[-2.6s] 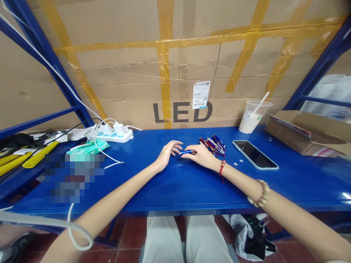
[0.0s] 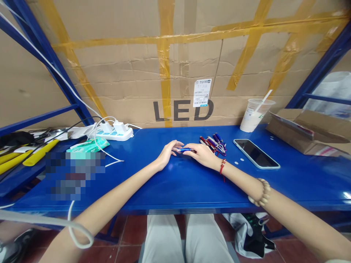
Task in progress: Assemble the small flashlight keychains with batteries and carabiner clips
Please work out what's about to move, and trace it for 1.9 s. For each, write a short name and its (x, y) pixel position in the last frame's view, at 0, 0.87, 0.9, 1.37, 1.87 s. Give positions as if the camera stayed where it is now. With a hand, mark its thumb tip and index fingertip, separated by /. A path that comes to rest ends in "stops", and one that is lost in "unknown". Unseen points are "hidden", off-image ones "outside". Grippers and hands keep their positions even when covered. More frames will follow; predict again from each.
small blue flashlight keychain: (186, 150) (187, 150) (187, 150) (187, 152) (196, 144)
right hand: (183, 151)/(181, 151) (182, 152)/(183, 153) (182, 152)/(183, 153) (182, 153)/(183, 153) (196, 145)/(204, 131)

